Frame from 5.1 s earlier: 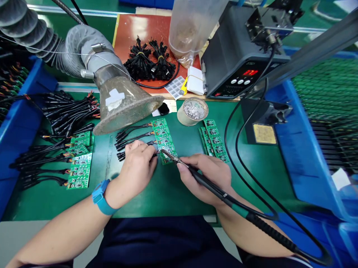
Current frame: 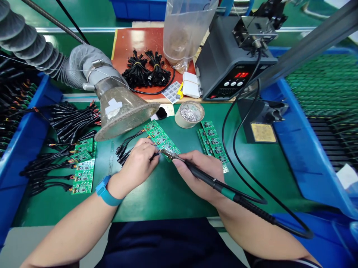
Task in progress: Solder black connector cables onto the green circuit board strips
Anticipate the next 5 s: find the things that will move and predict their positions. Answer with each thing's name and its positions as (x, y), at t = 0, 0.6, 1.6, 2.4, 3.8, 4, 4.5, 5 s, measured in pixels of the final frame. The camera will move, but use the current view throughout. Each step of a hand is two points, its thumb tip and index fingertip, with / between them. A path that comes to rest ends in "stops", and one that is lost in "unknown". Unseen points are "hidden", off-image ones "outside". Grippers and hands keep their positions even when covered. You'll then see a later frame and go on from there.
black and green soldering iron: (208, 179) (209, 180) (212, 180) (208, 176) (209, 178) (217, 178) (188, 157) (184, 157)
right hand: (175, 160)/(178, 161) (176, 159)/(178, 161) (177, 158)/(179, 161) (174, 158)/(177, 159) (177, 157)/(179, 160) (182, 156)/(184, 158) (169, 150)/(174, 133) (170, 149)/(175, 133)

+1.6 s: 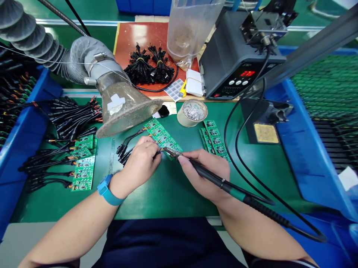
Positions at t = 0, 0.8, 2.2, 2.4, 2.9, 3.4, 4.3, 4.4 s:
black and green soldering iron: (216, 179) (212, 176) (213, 178) (221, 178) (190, 156) (186, 156) (222, 172) (220, 172)
left hand: (160, 153)/(159, 160) (160, 153)/(158, 161) (162, 153)/(161, 157) (162, 153)/(160, 157) (161, 152)/(160, 157) (162, 153)/(161, 157) (162, 153)/(163, 154) (162, 154)/(163, 155)
right hand: (180, 157)/(182, 160) (177, 157)/(179, 158) (179, 156)/(181, 158) (185, 155)/(186, 157) (172, 148)/(176, 131) (172, 148)/(177, 131) (189, 153)/(188, 158) (187, 154)/(187, 159)

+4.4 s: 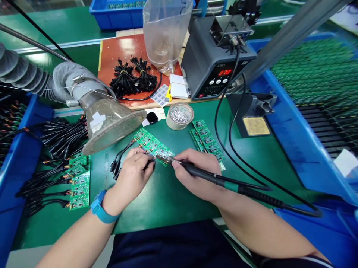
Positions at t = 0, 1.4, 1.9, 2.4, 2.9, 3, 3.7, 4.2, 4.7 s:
black and green soldering iron: (207, 176) (209, 177) (209, 174) (202, 173) (199, 173) (199, 172) (213, 169) (203, 170) (202, 172)
right hand: (175, 161)/(176, 166) (176, 161)/(175, 162) (175, 158)/(176, 162) (173, 161)/(172, 163) (171, 162)/(169, 164) (171, 162)/(169, 164) (180, 154)/(179, 156) (174, 160)/(173, 163) (171, 160)/(170, 163)

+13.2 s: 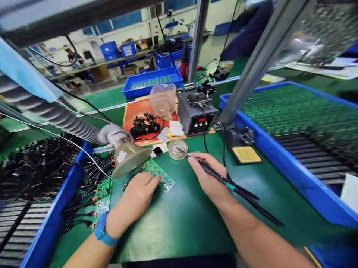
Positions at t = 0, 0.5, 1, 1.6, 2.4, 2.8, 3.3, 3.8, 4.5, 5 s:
black and green soldering iron: (218, 177) (201, 197) (192, 198) (190, 199) (194, 194) (209, 181) (223, 180) (230, 186) (199, 192) (188, 198)
thin silver solder wire: (76, 145) (93, 161) (94, 167) (91, 164) (89, 159) (76, 152) (49, 148) hidden hidden hidden
left hand: (155, 183)/(162, 178) (153, 186)/(152, 191) (155, 182)/(154, 187) (156, 181)/(155, 185) (153, 188)/(153, 190) (112, 183)/(113, 188) (99, 177)/(98, 175) (157, 188)/(156, 184) (150, 190)/(154, 183) (154, 187)/(156, 188)
right hand: (190, 157)/(190, 156) (173, 183)/(174, 186) (168, 186)/(169, 188) (167, 187)/(167, 188) (171, 181)/(171, 181) (185, 164)/(186, 160) (195, 158)/(196, 154) (198, 163)/(198, 165) (174, 180)/(174, 185) (165, 187)/(166, 191)

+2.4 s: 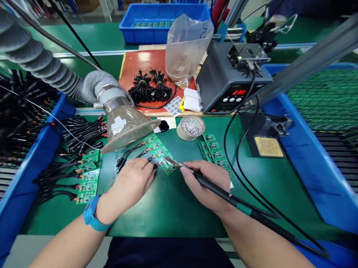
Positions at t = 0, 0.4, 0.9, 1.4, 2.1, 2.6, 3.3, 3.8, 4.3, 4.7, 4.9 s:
black and green soldering iron: (217, 191) (244, 178) (265, 180) (284, 193) (226, 190) (205, 191) (198, 191) (208, 193) (202, 190) (218, 191) (217, 191)
thin silver solder wire: (59, 121) (32, 105) hidden hidden hidden hidden hidden hidden hidden hidden hidden
left hand: (154, 170)/(153, 171) (99, 158)/(101, 164) (67, 162)/(69, 155) (163, 174)/(163, 169) (149, 171)/(154, 163) (154, 167)/(155, 169) (154, 167)/(155, 170) (155, 166)/(155, 169) (155, 166)/(155, 169) (155, 166)/(155, 167) (157, 166)/(159, 166)
right hand: (183, 167)/(182, 168) (212, 150)/(211, 144) (234, 144)/(231, 139) (236, 152)/(231, 153) (188, 168)/(186, 173) (173, 173)/(174, 177) (171, 175)/(171, 177) (176, 173)/(175, 174) (174, 173)/(172, 175) (181, 169)/(180, 172) (183, 169)/(183, 175)

